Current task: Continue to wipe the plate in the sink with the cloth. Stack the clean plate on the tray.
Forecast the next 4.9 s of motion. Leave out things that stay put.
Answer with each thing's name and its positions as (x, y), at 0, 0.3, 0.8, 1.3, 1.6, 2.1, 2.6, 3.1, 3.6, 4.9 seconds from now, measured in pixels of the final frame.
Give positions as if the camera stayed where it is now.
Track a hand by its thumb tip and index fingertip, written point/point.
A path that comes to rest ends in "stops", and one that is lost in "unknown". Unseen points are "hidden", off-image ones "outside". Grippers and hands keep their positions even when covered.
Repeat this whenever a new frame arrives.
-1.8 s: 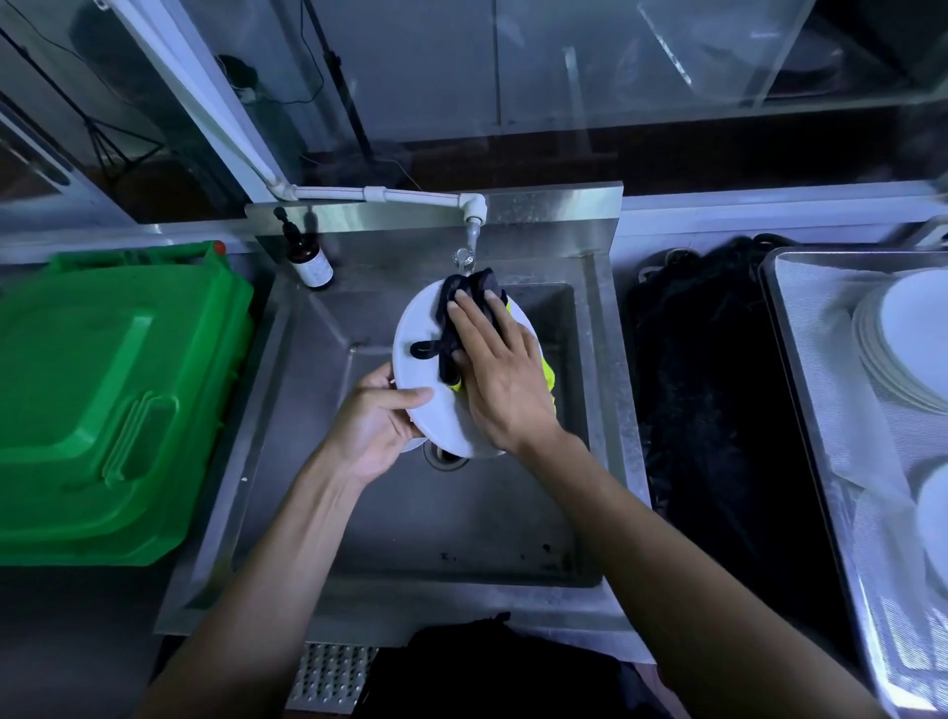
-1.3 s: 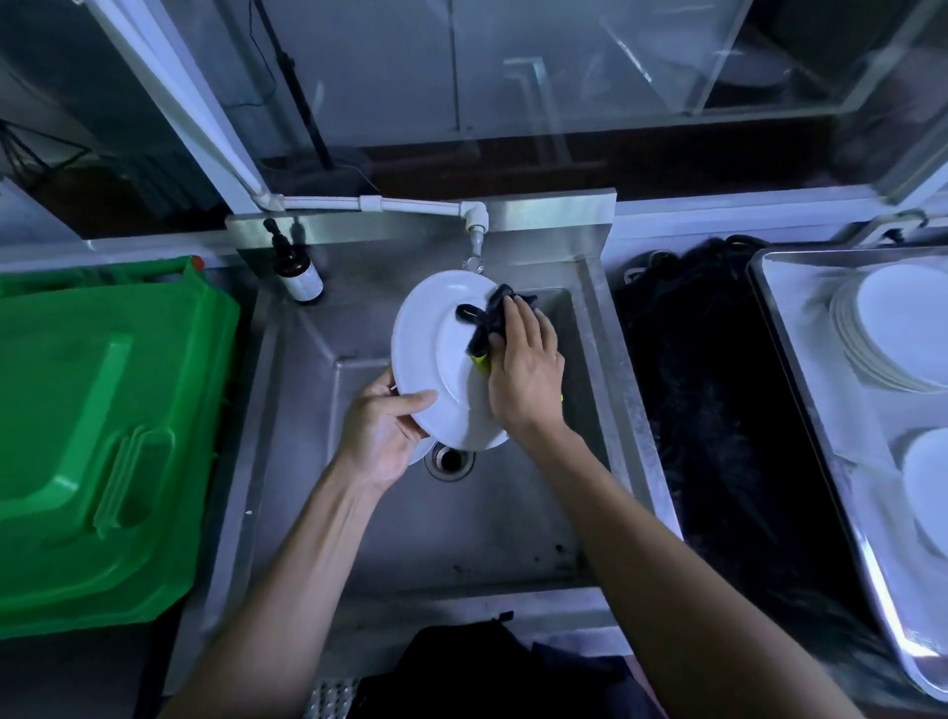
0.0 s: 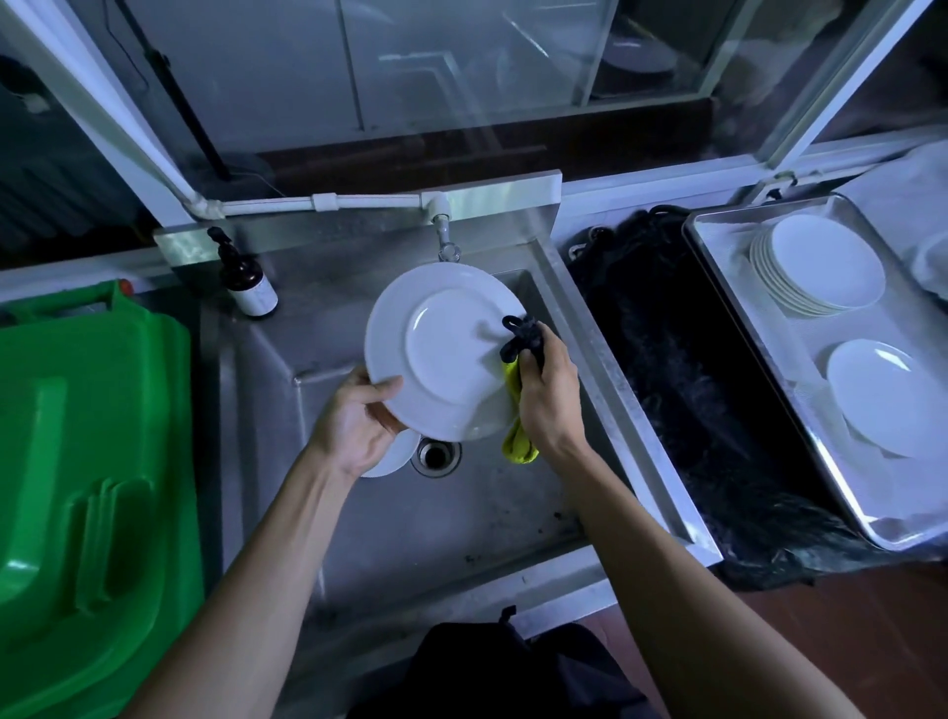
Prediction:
white plate: (447, 351) (464, 381) (494, 421) (573, 342) (674, 327) (858, 365) (886, 396) (877, 396) stops
black and yellow cloth: (521, 378) (540, 378) (500, 354) (630, 375) (771, 397) outside outside outside outside (564, 384)
left hand: (404, 382)/(413, 354) (421, 393)/(437, 366) (480, 408)/(491, 390) (549, 360)/(553, 355) (659, 350)/(715, 333) (841, 386)/(886, 386) (874, 421)/(922, 418) (846, 431)/(913, 439) (867, 446)/(911, 432) (496, 426)/(498, 401)
right hand: (531, 355)/(519, 325) (545, 348)/(534, 323) (515, 357)/(498, 325) (646, 372)/(642, 339) (786, 394)/(787, 356) outside outside outside outside (578, 382)/(564, 357)

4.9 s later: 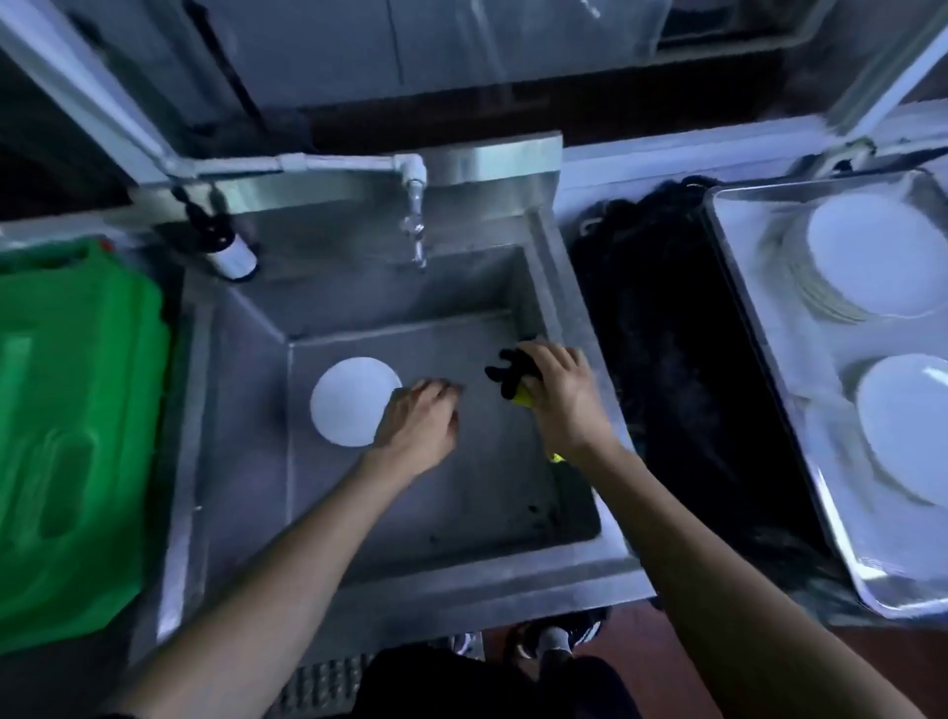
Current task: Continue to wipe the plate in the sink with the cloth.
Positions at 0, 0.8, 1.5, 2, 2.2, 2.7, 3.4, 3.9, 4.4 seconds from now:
white plate: (357, 400) (357, 400) (357, 400) (366, 403) (367, 407) (351, 422) (353, 421) (380, 394) (428, 388)
black and yellow cloth: (518, 379) (368, 392) (367, 393) (375, 403) (374, 404) (378, 415) (356, 399) (350, 372) (371, 357)
left hand: (447, 415)/(457, 389) (316, 432)/(312, 414) (323, 429)/(324, 425) (339, 424)/(322, 424) (341, 430)/(330, 431) (330, 451)/(323, 445) (327, 435)/(323, 409) (331, 424)/(342, 384) (364, 420)/(385, 380)
right hand: (533, 379)/(522, 350) (374, 388)/(364, 375) (374, 388)/(365, 382) (384, 401)/(371, 390) (380, 402)/(371, 392) (390, 411)/(375, 400) (360, 403)/(347, 384) (357, 395)/(351, 359) (388, 394)/(369, 352)

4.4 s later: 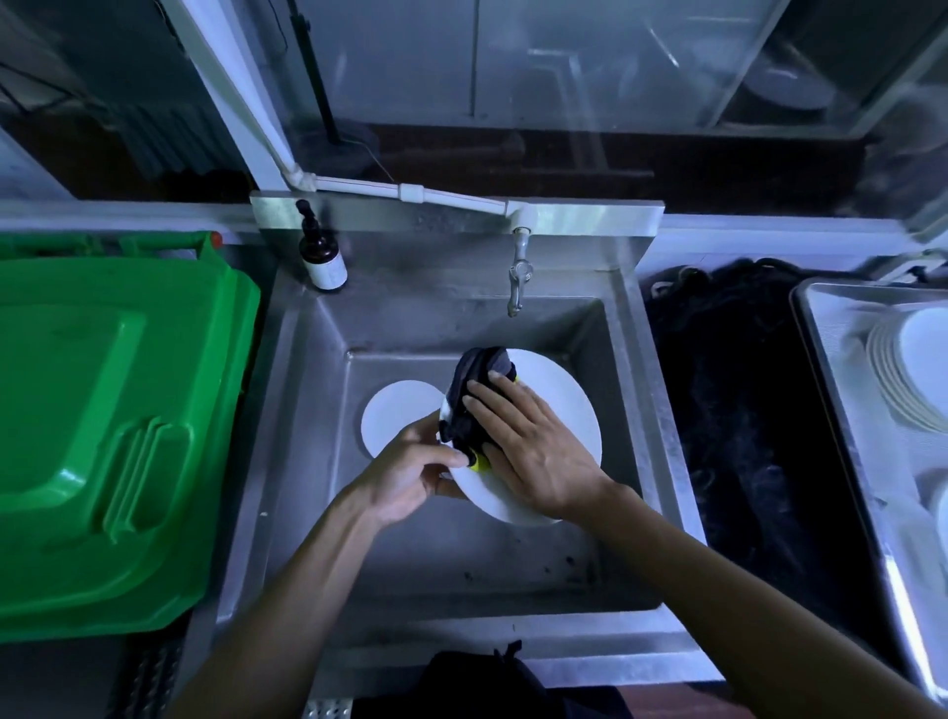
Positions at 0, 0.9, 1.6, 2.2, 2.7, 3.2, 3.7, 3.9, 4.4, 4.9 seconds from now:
white plate: (521, 436) (530, 415) (560, 413) (586, 440) (565, 427) (533, 412) (536, 414) (526, 412) (535, 410) (539, 412)
black and yellow cloth: (477, 400) (527, 351) (536, 417) (520, 381) (561, 368) (527, 424) (559, 431) (570, 436) (589, 419) (595, 417)
left hand: (467, 462)/(485, 423) (492, 465)/(496, 422) (517, 466)/(514, 414) (530, 483)/(527, 433) (532, 478)/(522, 426) (512, 479)/(490, 426) (513, 484)/(484, 431) (506, 484)/(486, 433) (484, 468)/(487, 431) (471, 448)/(488, 411)
right hand: (489, 439)/(475, 395) (534, 379)/(536, 332) (547, 458)/(535, 403) (535, 420)/(514, 366) (563, 398)/(562, 352) (533, 455)/(528, 408) (558, 439)/(581, 399) (570, 423)/(573, 393) (583, 397)/(588, 375) (590, 397)/(599, 376)

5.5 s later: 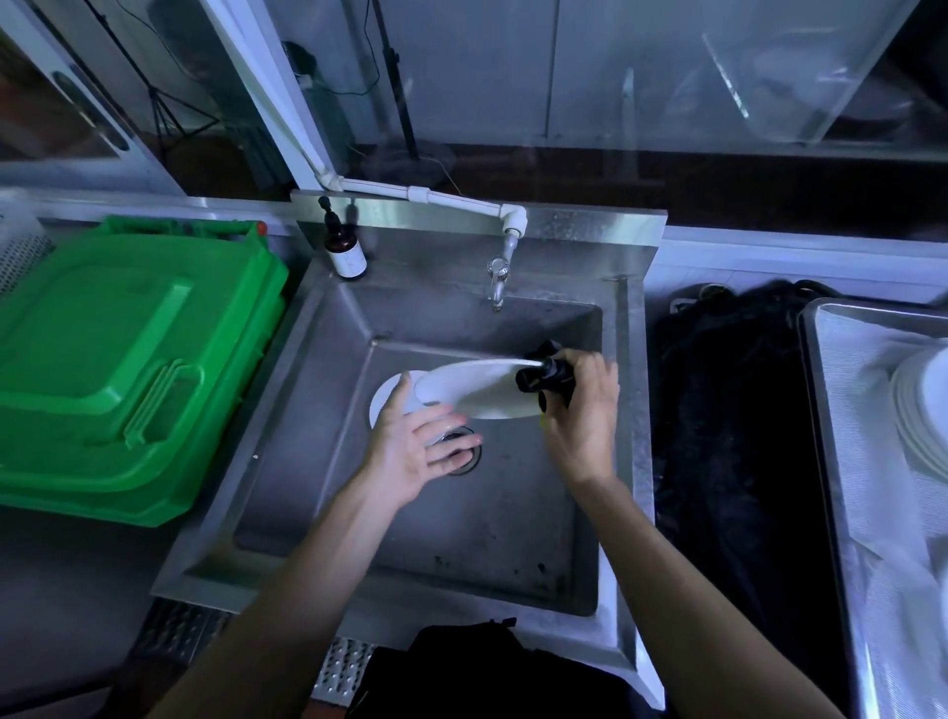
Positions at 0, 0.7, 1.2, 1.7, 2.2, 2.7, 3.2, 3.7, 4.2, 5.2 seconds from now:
white plate: (481, 388) (448, 383) (455, 389) (451, 385) (446, 385) (477, 429) (494, 445) (485, 431) (481, 414) (406, 349)
black and yellow cloth: (550, 379) (530, 416) (478, 404) (472, 402) (511, 403) (515, 382) (468, 390) (480, 361) (500, 375) (447, 371)
left hand: (415, 376)/(454, 414) (430, 389)/(429, 374) (436, 402)/(442, 385) (434, 403)/(439, 386) (432, 417)/(434, 389) (445, 455)/(458, 429) (462, 462)/(472, 441) (464, 460)/(472, 434) (461, 439)/(471, 420) (385, 373)/(404, 363)
right hand: (563, 400)/(557, 361) (530, 435)/(526, 392) (476, 405)/(476, 366) (471, 427)/(473, 391) (519, 401)/(531, 371) (525, 375)/(527, 352) (463, 409)/(450, 378) (485, 358)/(484, 333) (500, 387)/(511, 352) (449, 385)/(465, 353)

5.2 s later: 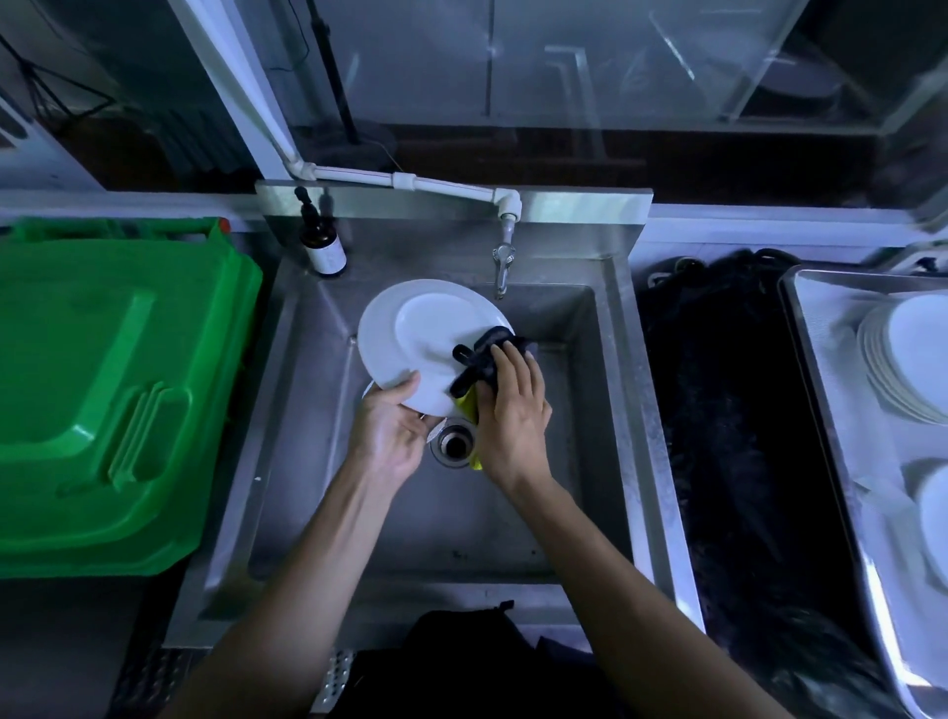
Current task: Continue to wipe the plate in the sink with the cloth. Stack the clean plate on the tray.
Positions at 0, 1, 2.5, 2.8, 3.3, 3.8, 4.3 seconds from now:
white plate: (437, 348) (432, 382) (917, 451) outside outside outside outside
black and yellow cloth: (484, 368) (505, 375) outside outside outside outside outside
left hand: (422, 376)/(432, 363) (387, 399)/(407, 383) (835, 449)/(923, 468) (928, 522)/outside outside (899, 555)/outside outside
right hand: (490, 382)/(498, 347) (510, 352)/(513, 325) outside outside outside outside outside

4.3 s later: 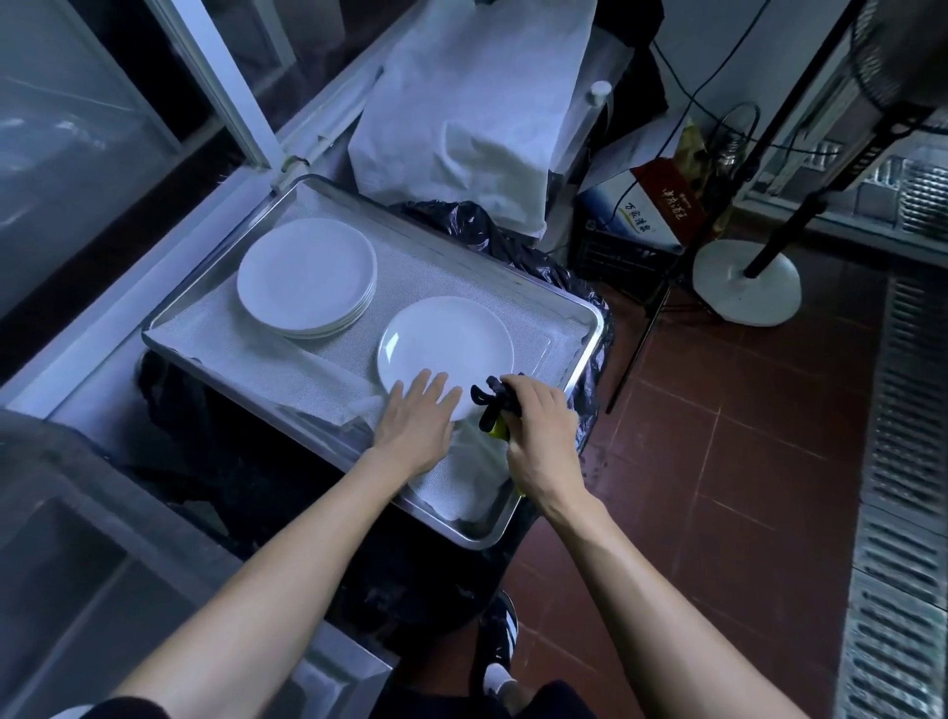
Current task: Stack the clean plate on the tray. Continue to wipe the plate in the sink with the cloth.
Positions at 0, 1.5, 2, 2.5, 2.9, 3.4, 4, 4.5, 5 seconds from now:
black and yellow cloth: (499, 406) outside outside outside outside outside outside outside outside
left hand: (449, 419)/(454, 382) outside outside outside outside outside outside outside outside
right hand: (513, 414)/(502, 383) outside outside outside outside outside outside outside outside

